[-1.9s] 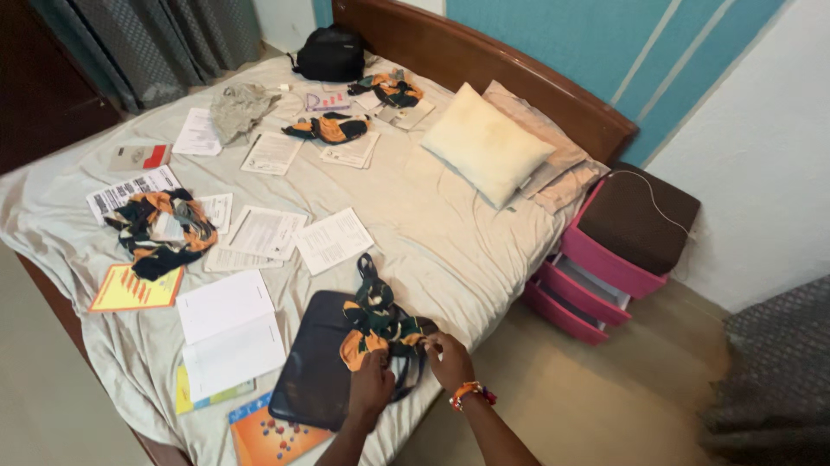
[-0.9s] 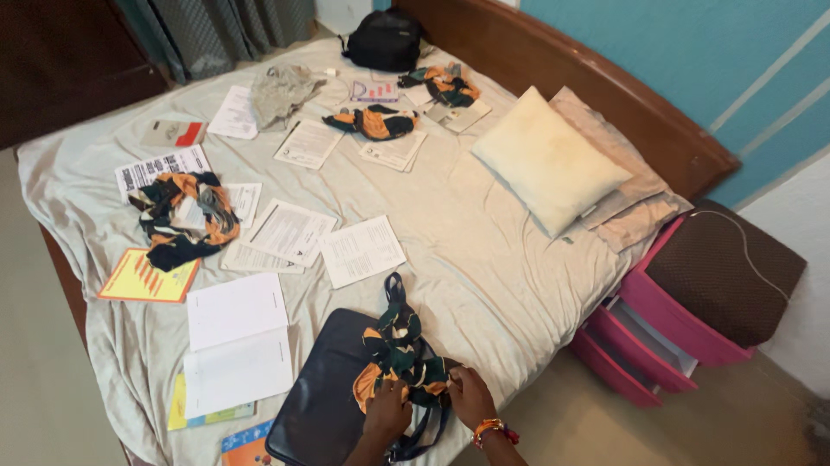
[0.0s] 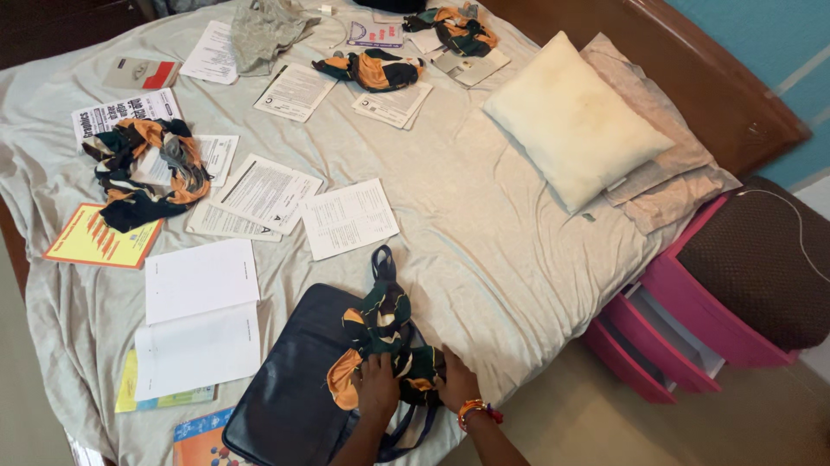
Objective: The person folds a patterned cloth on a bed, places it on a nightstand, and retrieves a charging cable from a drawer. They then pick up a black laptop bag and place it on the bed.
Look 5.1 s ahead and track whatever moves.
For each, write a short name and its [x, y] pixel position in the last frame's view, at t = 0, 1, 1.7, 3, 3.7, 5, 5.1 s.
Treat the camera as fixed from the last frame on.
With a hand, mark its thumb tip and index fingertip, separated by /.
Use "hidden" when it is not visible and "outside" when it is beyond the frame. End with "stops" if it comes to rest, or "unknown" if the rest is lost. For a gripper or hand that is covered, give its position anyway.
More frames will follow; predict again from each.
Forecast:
green, orange and brown patterned cloth: [393, 347] [422, 378] [403, 437] [408, 434] [415, 399] [420, 419] [413, 423]
left hand: [396, 377]/[386, 351] [344, 357]/[335, 350] [280, 350]/[284, 350] [392, 395]/[369, 328] [291, 260]/[300, 227] [425, 403]/[435, 372] [429, 398]/[435, 368]
right hand: [437, 378]/[445, 346] [500, 363]/[498, 359] [541, 349]/[544, 347] [465, 345]/[437, 328] [550, 298]/[537, 300] [490, 325]/[449, 318] [489, 341]/[447, 332]

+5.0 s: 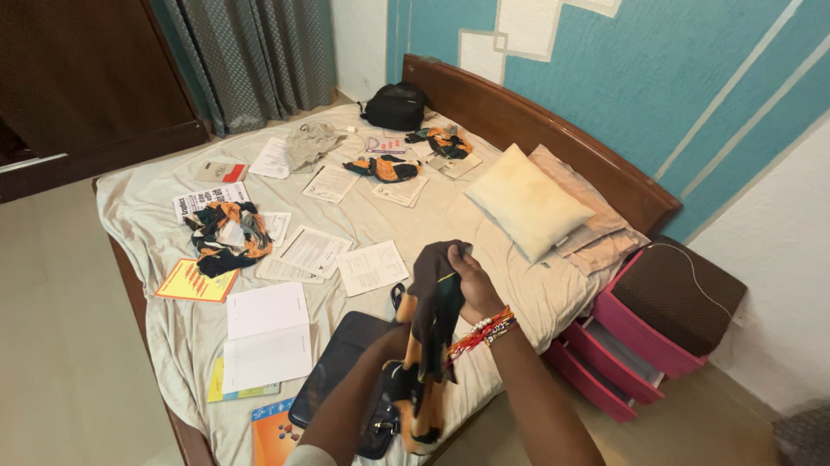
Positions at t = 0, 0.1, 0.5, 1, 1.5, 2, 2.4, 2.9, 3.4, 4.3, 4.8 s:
green, orange and brown patterned cloth: [428, 337] [424, 337] [422, 341] [428, 366] [420, 365] [419, 303] [424, 299] [427, 319] [429, 326] [415, 326] [431, 330]
left hand: [431, 352]/[437, 333] [434, 348]/[436, 332] [430, 336]/[431, 326] [391, 383]/[389, 382] [360, 294]/[357, 305] [318, 237]/[330, 247] [333, 245]/[332, 253] [336, 254]/[325, 258] [350, 275]/[338, 269] [332, 262]/[323, 276] [350, 298]/[341, 294]
right hand: [454, 250]/[437, 253] [453, 250]/[436, 253] [467, 255]/[446, 255] [476, 306]/[476, 305] [487, 311]/[490, 315] [504, 266]/[510, 277] [511, 263]/[515, 253] [517, 263]/[521, 262] [519, 264]/[527, 263] [517, 299]/[515, 284] [523, 276]/[532, 276]

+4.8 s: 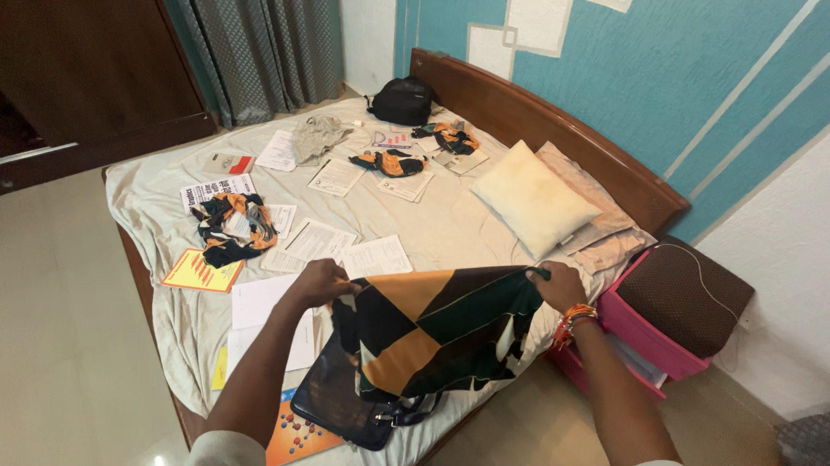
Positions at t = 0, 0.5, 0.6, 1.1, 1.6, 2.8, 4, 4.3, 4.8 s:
green, orange and brown patterned cloth: [434, 326] [435, 326] [433, 324] [440, 326] [426, 347] [417, 326] [413, 323] [413, 321] [414, 331]
left hand: [354, 292]/[345, 287] [385, 262]/[374, 272] [386, 260]/[374, 270] [359, 287]/[370, 295] [400, 283]/[397, 280] [441, 285]/[430, 262] [411, 257]/[414, 244] [412, 258]/[415, 244] [418, 268]/[422, 253]
right hand: [528, 275]/[537, 276] [487, 269]/[498, 277] [483, 265]/[498, 279] [513, 258]/[520, 271] [467, 285]/[472, 280] [438, 263]/[440, 250] [434, 296]/[434, 288] [429, 301]/[423, 295] [422, 311]/[425, 293]

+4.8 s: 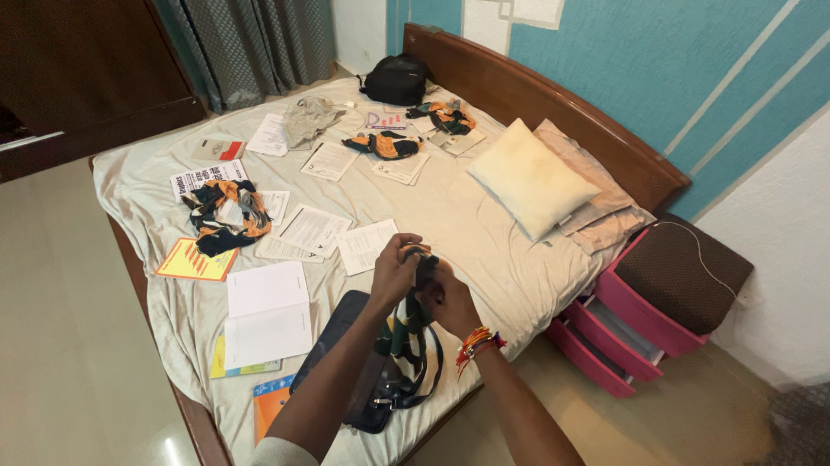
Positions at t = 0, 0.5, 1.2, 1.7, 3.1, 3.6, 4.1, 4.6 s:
green, orange and brown patterned cloth: [412, 317] [411, 316] [418, 302] [414, 304] [415, 303] [432, 296] [407, 291] [405, 281]
left hand: [415, 254]/[420, 239] [410, 256]/[416, 241] [382, 243]/[386, 233] [394, 235]/[401, 225] [403, 242]/[413, 235] [391, 239]/[400, 234] [382, 224]/[386, 216] [381, 213]/[394, 211]
right hand: [420, 297]/[423, 279] [439, 325]/[443, 305] [461, 283]/[477, 280] [457, 287]/[441, 270] [463, 270]/[467, 266] [469, 243]/[481, 262] [465, 267]/[453, 269] [446, 285]/[458, 267]

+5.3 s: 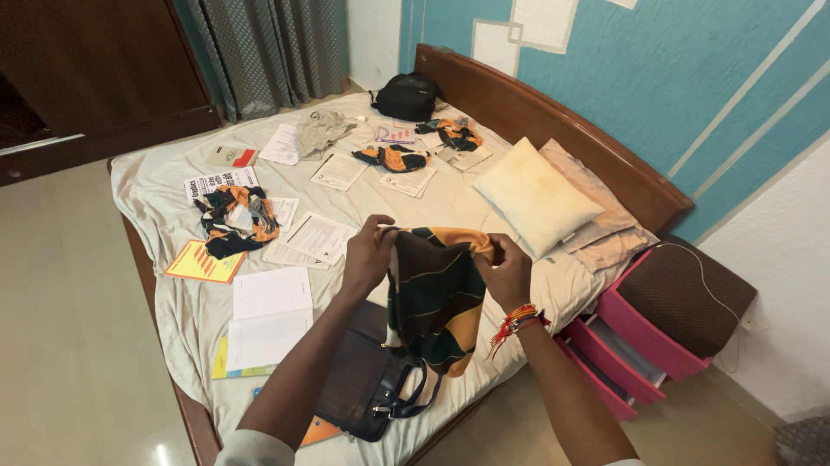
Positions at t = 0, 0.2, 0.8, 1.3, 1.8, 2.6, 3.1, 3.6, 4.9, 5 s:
green, orange and brown patterned cloth: [436, 291] [439, 295] [439, 316] [438, 317] [427, 320] [424, 283] [420, 311] [449, 274] [435, 256] [433, 259]
left hand: [395, 231]/[390, 220] [392, 233]/[389, 219] [411, 269]/[390, 262] [427, 263]/[420, 280] [443, 287]/[441, 265] [421, 248]/[419, 237] [435, 275]/[436, 262] [452, 285]/[446, 245] [411, 226]/[423, 221] [409, 219]/[424, 212]
right hand: [475, 250]/[483, 238] [473, 250]/[482, 240] [460, 256]/[465, 246] [453, 257]/[456, 251] [435, 252]/[439, 235] [495, 278]/[459, 261] [439, 262]/[457, 236] [479, 238]/[471, 253] [508, 230]/[481, 224] [486, 247]/[469, 234]

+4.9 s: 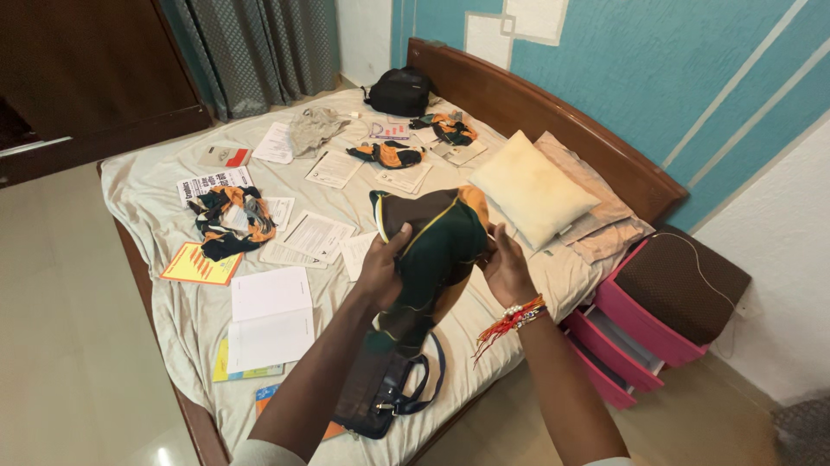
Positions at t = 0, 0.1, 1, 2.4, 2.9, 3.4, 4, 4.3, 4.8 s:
green, orange and brown patterned cloth: [431, 256] [428, 259] [428, 285] [438, 299] [423, 289] [423, 290] [430, 283] [428, 283] [423, 280]
left hand: [406, 227]/[417, 221] [403, 219]/[418, 213] [384, 235]/[406, 233] [410, 255]/[408, 283] [400, 252]/[406, 251] [394, 249]/[384, 255] [406, 259]/[407, 253] [400, 260]/[400, 252] [398, 255]/[392, 241]
right hand: [503, 228]/[476, 222] [481, 245]/[464, 233] [454, 272]/[451, 253] [462, 260]/[460, 263] [466, 255]/[457, 264] [472, 253]/[473, 243] [464, 269]/[493, 217] [469, 257]/[477, 226] [472, 259]/[474, 242]

